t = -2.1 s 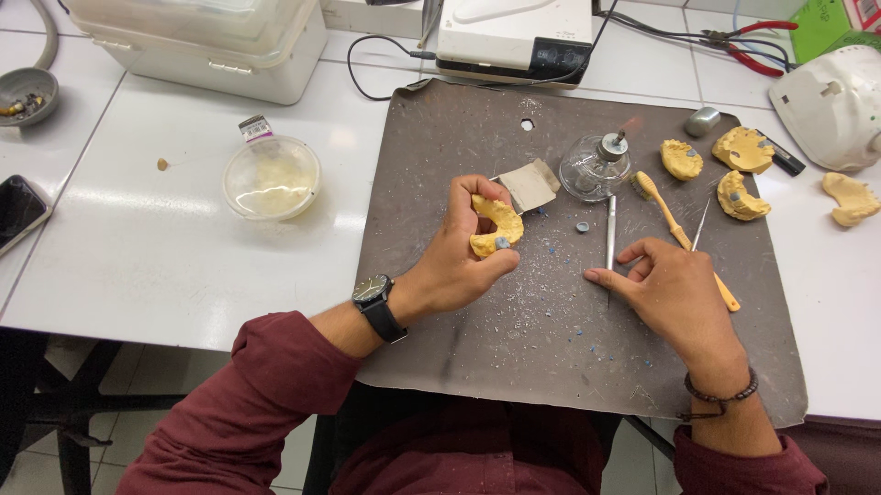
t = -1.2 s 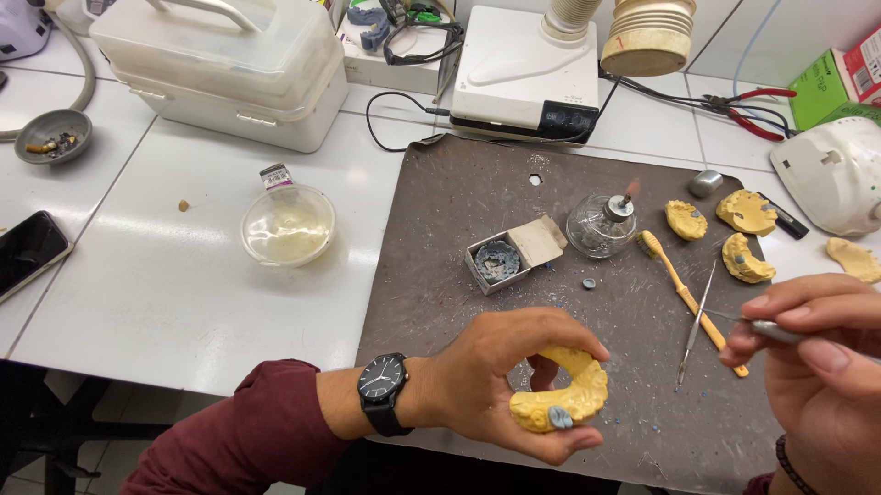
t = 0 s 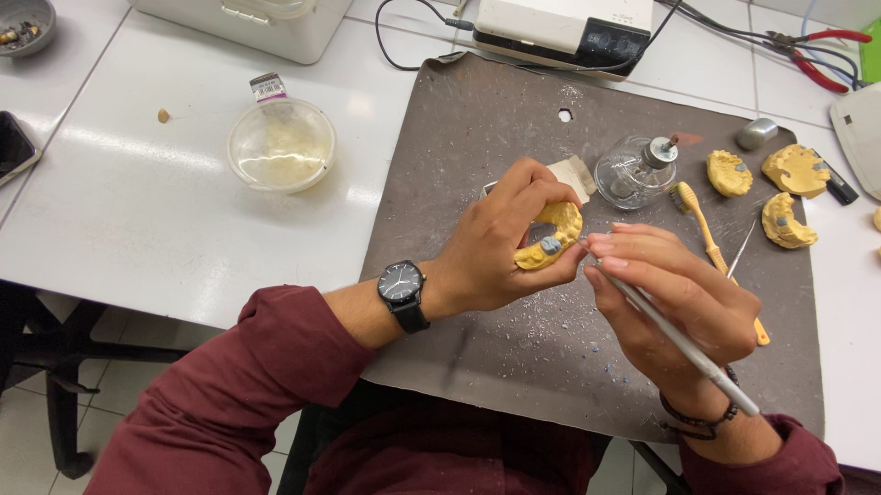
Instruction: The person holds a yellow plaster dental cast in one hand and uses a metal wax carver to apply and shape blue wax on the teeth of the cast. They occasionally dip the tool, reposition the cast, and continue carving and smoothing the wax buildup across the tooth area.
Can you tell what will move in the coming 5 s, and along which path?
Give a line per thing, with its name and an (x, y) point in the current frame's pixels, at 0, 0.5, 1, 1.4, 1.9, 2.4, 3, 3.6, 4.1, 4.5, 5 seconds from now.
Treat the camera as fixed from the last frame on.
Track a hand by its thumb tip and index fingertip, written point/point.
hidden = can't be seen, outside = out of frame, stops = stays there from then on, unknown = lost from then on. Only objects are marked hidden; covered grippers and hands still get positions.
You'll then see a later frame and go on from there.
yellow plaster dental cast with blue wax tooth: (553, 237) (553, 246) (551, 249) (550, 249) (549, 249) (548, 249) (548, 265) (548, 266) stops
silver-handled craft knife: (670, 331) (627, 360) (622, 362) (622, 362) (619, 362) (618, 361) (657, 366) (651, 373) (655, 376) (658, 375) (665, 371)
left hand: (583, 252)/(573, 200) (590, 271)/(575, 199) (588, 274)/(575, 205) (588, 272)/(574, 207) (586, 275)/(571, 208) (585, 272)/(570, 207) (580, 288)/(573, 240) (586, 295)/(574, 235) (589, 291)/(576, 226) stops
right hand: (586, 266)/(607, 253) (566, 320)/(580, 303) (560, 319)/(573, 299) (559, 315)/(571, 298) (559, 314)/(568, 296) (557, 315)/(570, 294) (576, 300)/(600, 293) (570, 306)/(590, 296) (575, 303)/(601, 296) (575, 307)/(594, 303) (584, 309)/(611, 299)

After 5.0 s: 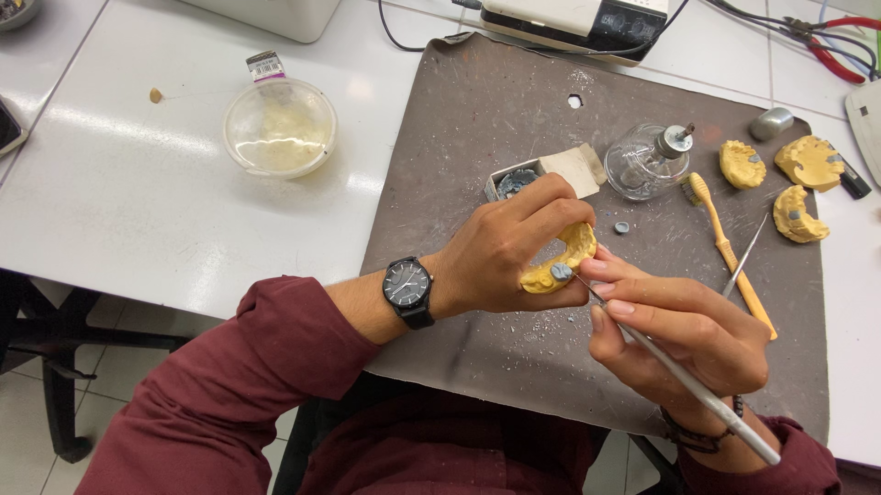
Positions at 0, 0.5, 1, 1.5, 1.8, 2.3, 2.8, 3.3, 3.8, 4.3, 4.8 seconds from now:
silver-handled craft knife: (674, 367) (652, 376) (650, 374) (684, 361) (713, 343) (692, 356) (680, 356) (673, 358) (674, 358) (669, 357) (665, 357)
left hand: (597, 285)/(591, 220) (598, 286)/(590, 221) (596, 286)/(589, 219) (595, 289)/(590, 221) (589, 293)/(586, 257) (592, 296)/(587, 243) (592, 308)/(583, 242) (591, 308)/(582, 241) (588, 304)/(579, 242) stops
right hand: (591, 303)/(620, 294) (575, 312)/(597, 304) (569, 314)/(593, 304) (595, 305)/(631, 290) (625, 292)/(649, 280) (602, 295)/(624, 291) (588, 300)/(612, 294) (582, 299)/(606, 294) (587, 297)/(609, 291) (580, 305)/(601, 292) (577, 306)/(597, 294)

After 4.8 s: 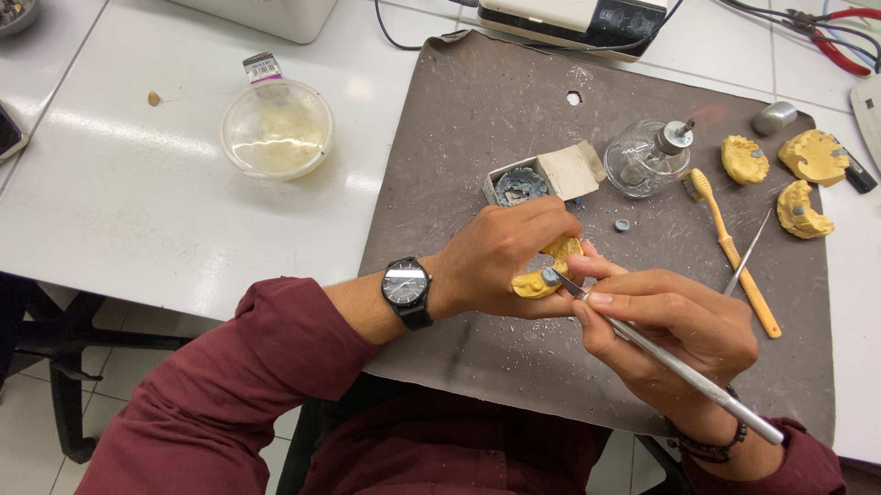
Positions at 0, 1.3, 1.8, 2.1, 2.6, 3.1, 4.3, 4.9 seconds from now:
yellow plaster dental cast with blue wax tooth: (549, 269) (548, 269) (548, 270) (546, 274) (549, 259) (549, 260) (567, 246) (556, 230)
silver-handled craft knife: (666, 356) (662, 357) (704, 345) (732, 330) (671, 366) (670, 366) (648, 368) (741, 292)
left hand: (588, 305)/(574, 239) (587, 304)/(572, 242) (577, 287)/(573, 245) (575, 308)/(573, 285) (580, 283)/(572, 238) (584, 289)/(572, 235) (591, 266)/(594, 195) (562, 260)/(587, 191)
right hand: (578, 305)/(597, 293) (578, 308)/(588, 298) (613, 296)/(625, 290) (654, 281)/(671, 271) (585, 301)/(604, 289) (586, 303)/(601, 290) (579, 361)/(578, 302) (688, 216)/(678, 205)

